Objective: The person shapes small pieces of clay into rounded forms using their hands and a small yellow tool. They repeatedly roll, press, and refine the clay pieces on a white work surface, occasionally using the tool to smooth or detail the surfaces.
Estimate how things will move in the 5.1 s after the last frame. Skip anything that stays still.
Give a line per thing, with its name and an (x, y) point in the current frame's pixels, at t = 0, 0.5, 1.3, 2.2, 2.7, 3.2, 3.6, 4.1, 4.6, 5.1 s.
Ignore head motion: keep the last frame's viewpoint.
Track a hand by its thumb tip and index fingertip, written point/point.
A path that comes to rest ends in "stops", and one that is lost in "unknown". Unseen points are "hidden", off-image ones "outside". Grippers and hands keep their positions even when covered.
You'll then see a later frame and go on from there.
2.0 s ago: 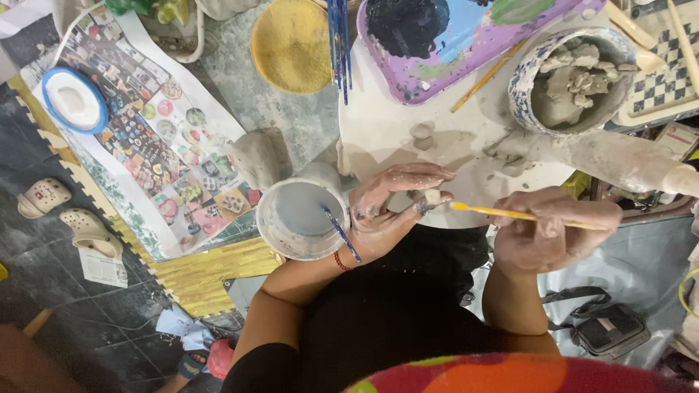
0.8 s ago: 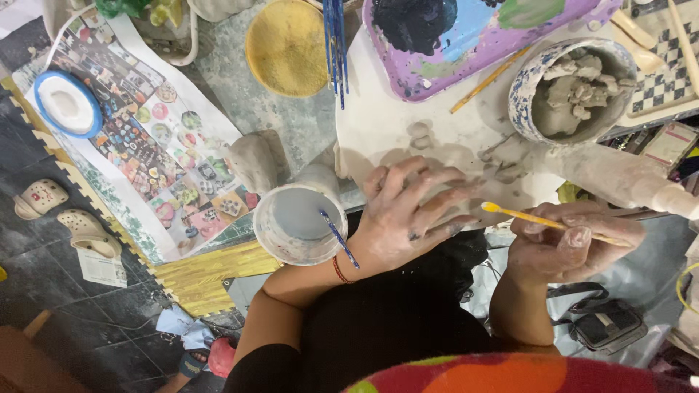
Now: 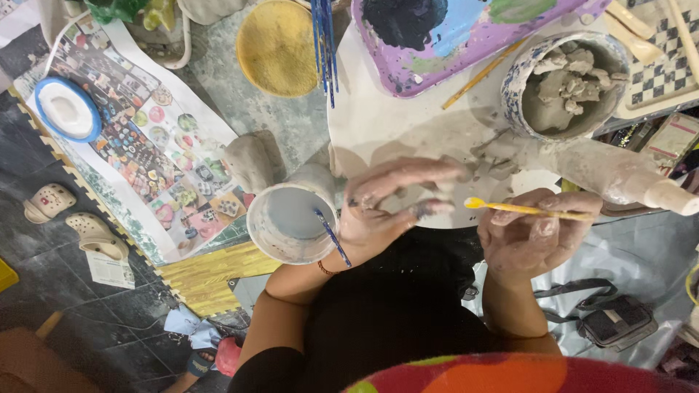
yellow sculpting tool: (529, 211) (532, 235) (529, 244) (519, 238) (503, 234) (507, 230) (514, 230) (529, 233) (516, 238) (509, 237)
small clay ball: hidden (455, 206) (460, 212) (448, 201) (447, 199) (451, 202) (447, 200) (440, 202) (448, 208) (450, 211)
left hand: (443, 206)/(449, 166) (441, 227)/(455, 195) (447, 239)/(465, 203) (434, 225)/(456, 183) (435, 224)/(455, 184) (432, 221)/(455, 189) (434, 219)/(455, 186) (429, 218)/(443, 189) (432, 226)/(453, 193) (432, 226)/(453, 197)
right hand: (510, 204)/(531, 204) (554, 244)/(563, 230) (547, 258)/(567, 243) (533, 241)/(555, 233) (518, 240)/(544, 230) (518, 237)/(541, 225) (529, 236)/(546, 225) (554, 236)/(567, 229) (529, 239)/(549, 230) (519, 245)/(548, 233)

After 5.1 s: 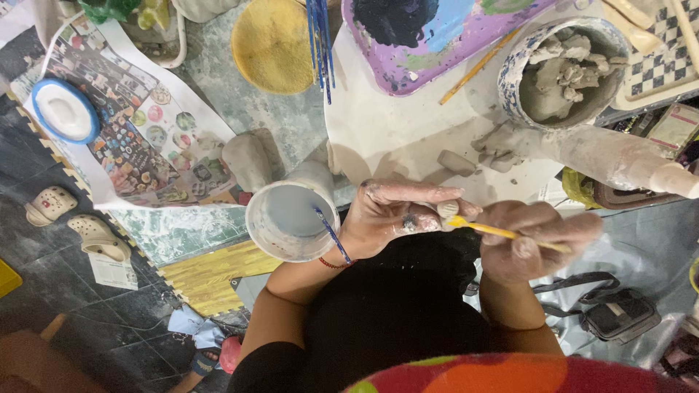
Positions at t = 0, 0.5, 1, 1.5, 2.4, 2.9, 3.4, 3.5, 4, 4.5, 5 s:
yellow sculpting tool: (509, 234) (529, 229) (498, 221) (478, 212) (485, 222) (490, 220) (496, 230) (502, 233) (492, 227) (506, 231) (508, 227)
small clay ball: (448, 209) hidden hidden hidden hidden (426, 181) (428, 183) (427, 181) (428, 183) hidden hidden
small clay ball: (447, 224) (441, 206) (435, 189) (429, 171) (435, 174) (442, 181) (446, 184) (445, 182) (446, 182) (439, 181) (433, 179)
left hand: (431, 225)/(451, 195) (429, 193)/(434, 157) (422, 185)/(426, 143) (415, 196)/(435, 150) (418, 200)/(440, 154) (424, 198)/(441, 154) (423, 199)/(443, 156) (423, 197)/(442, 156) (422, 197)/(439, 163) (428, 184)/(429, 149) (445, 213)/(447, 168)
right hand: (519, 241)/(549, 228) (549, 232)/(564, 230) (501, 233)/(524, 223) (479, 214)/(505, 207) (487, 225)/(505, 216) (494, 221)/(522, 220) (506, 233)/(529, 233) (509, 233)/(525, 234) (493, 232)/(501, 224) (518, 233)/(539, 230) (519, 226)/(539, 223)

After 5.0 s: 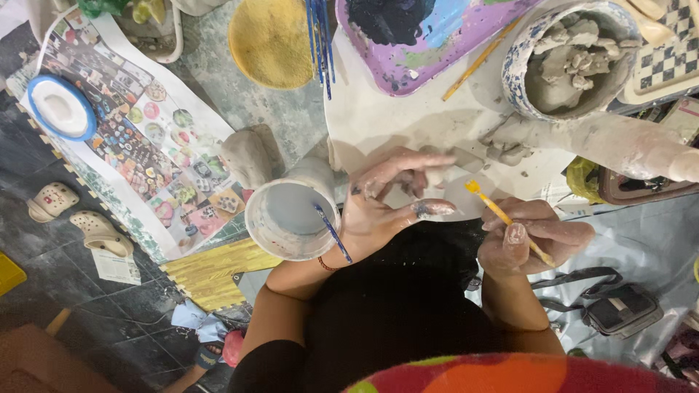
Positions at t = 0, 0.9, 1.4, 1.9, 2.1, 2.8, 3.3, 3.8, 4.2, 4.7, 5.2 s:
yellow sculpting tool: (510, 224) (514, 237) (499, 242) (510, 242) (512, 242) (510, 250) (508, 242) (492, 228) (490, 212) (496, 223) (501, 235)
small clay ball: (435, 176) (447, 195) (447, 204) (450, 214) (450, 214) (452, 223) (448, 210) (448, 179) (449, 177) (443, 173) (435, 193)
left hand: (447, 210)/(448, 164) (430, 201)/(453, 183) (438, 218)/(461, 195) (434, 221)/(450, 201) (429, 216)/(447, 202) (436, 234)/(445, 213) (434, 217)/(444, 203) (429, 188)/(448, 158) (439, 187)/(456, 171) (431, 186)/(445, 168) (423, 205)/(434, 182)
right hand: (522, 223)/(542, 219) (524, 249)/(545, 234) (505, 248)/(529, 236) (517, 247)/(540, 237) (523, 250)/(543, 239) (520, 257)/(535, 247) (517, 247)/(532, 236) (499, 229)/(516, 219) (503, 213)/(516, 204) (507, 220)/(525, 211) (514, 236)/(529, 225)

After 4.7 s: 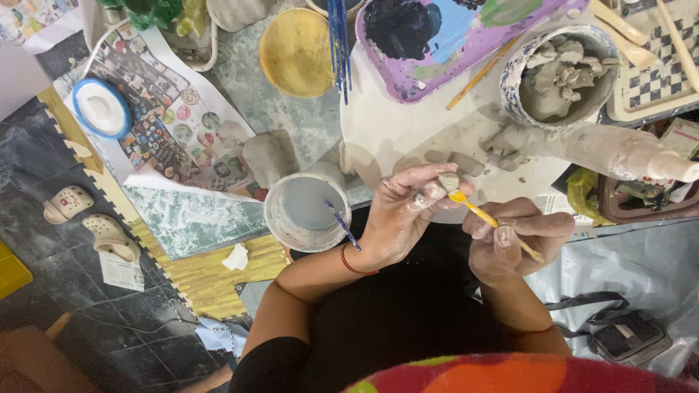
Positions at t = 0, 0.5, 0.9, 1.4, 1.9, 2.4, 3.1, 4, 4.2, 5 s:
yellow sculpting tool: (497, 226) (502, 237) (501, 203) (463, 142) stops
small clay ball: (435, 156) (435, 156) (435, 156) (447, 170) (459, 184) (471, 198) (454, 197) (449, 195) hidden hidden
small clay ball: (448, 181) (441, 199) (434, 187) (425, 173) (429, 179) (437, 186) (441, 194) (443, 191) (450, 193) (439, 185)
left hand: (436, 193)/(450, 177) (429, 211)/(440, 189) (422, 199)/(424, 185) (418, 191)/(418, 161) (428, 193)/(427, 168) (435, 201)/(432, 180) (442, 210)/(435, 191) (441, 206)/(443, 179) (445, 212)/(449, 181) (438, 199)/(436, 181)
right hand: (508, 227)/(525, 220) (514, 243)/(529, 233) (501, 205)/(520, 202) (439, 175)/(446, 152) (459, 193)/(472, 170) (463, 211)/(490, 187) (444, 202)/(467, 189) (436, 211)/(474, 185) (440, 209)/(462, 185) (473, 187)/(484, 170)

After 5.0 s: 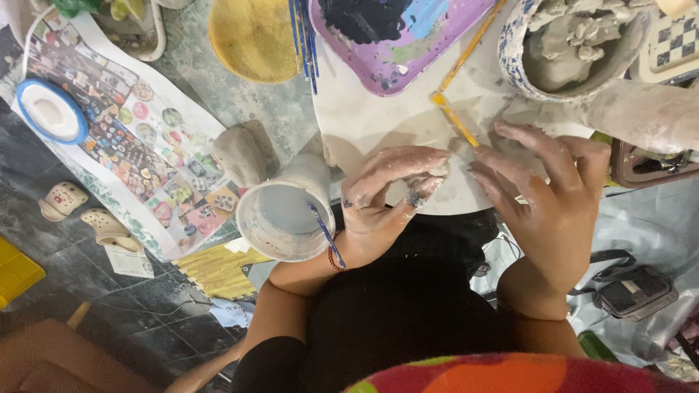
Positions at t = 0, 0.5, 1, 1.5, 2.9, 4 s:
small clay ball: hidden hidden (436, 176) (448, 185) (442, 184) hidden
short clay log: hidden hidden (484, 180) (498, 176) (471, 180) hidden
left hand: (437, 186)/(434, 166) (434, 180)/(432, 147) (440, 188)/(435, 158) (443, 195)/(445, 166) (440, 194)/(444, 160) (473, 191)/(457, 136)
right hand: (476, 169)/(488, 151) (460, 173)/(473, 141) (465, 185)/(498, 161) (511, 166)/(538, 157) (496, 182)/(488, 158) (524, 163)/(531, 164)

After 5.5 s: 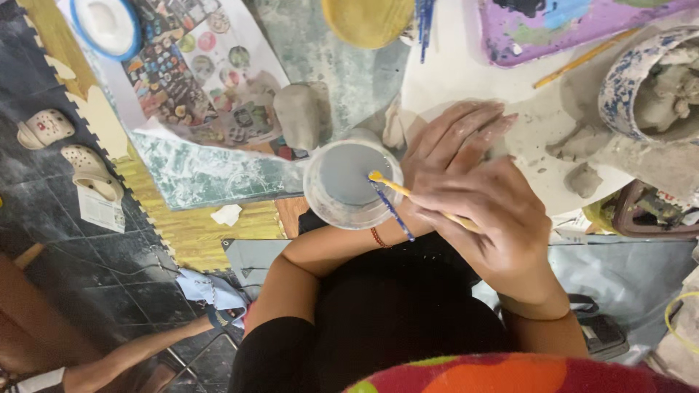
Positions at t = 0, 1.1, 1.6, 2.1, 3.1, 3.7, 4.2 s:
yellow sculpting tool: (426, 202) (542, 196) (535, 191) (536, 192) (506, 208) (504, 208) (558, 207)
left hand: (499, 169)/(512, 114) (487, 185)/(502, 114) (490, 177)/(495, 112) (489, 175)/(492, 120) (484, 178)/(491, 116) (486, 179)/(491, 119) (479, 187)/(484, 119)
right hand: (413, 208)/(424, 189) (532, 190)/(568, 192) (523, 185)/(556, 186) (526, 188)/(546, 194) (494, 205)/(512, 205) (491, 202)/(505, 205) (547, 207)/(579, 208)

